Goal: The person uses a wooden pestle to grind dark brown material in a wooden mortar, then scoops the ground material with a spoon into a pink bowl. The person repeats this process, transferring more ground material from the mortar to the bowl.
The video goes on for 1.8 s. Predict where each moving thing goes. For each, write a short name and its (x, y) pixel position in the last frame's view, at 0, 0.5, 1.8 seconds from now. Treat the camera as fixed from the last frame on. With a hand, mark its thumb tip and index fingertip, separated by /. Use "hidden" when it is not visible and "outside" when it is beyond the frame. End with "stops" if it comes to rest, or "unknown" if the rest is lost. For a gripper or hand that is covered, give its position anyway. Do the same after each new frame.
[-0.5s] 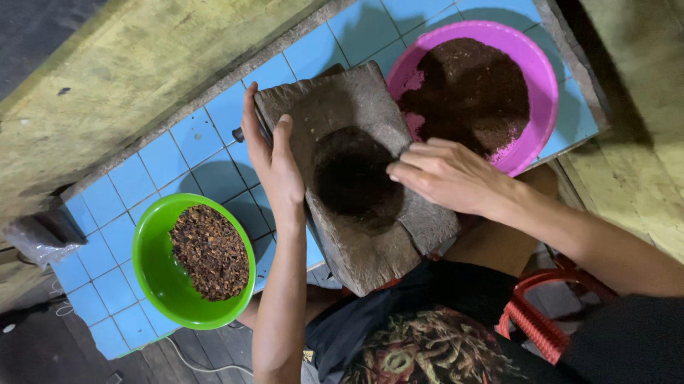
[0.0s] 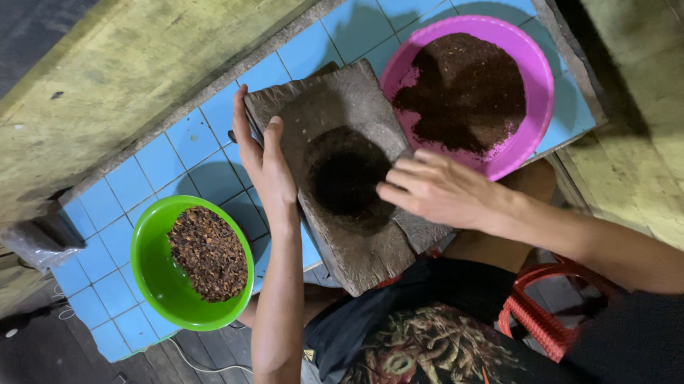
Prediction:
metal spoon: (370, 188) (387, 195) (398, 180)
right hand: (402, 191)/(387, 189) (418, 205)/(404, 201) (432, 177)/(429, 169)

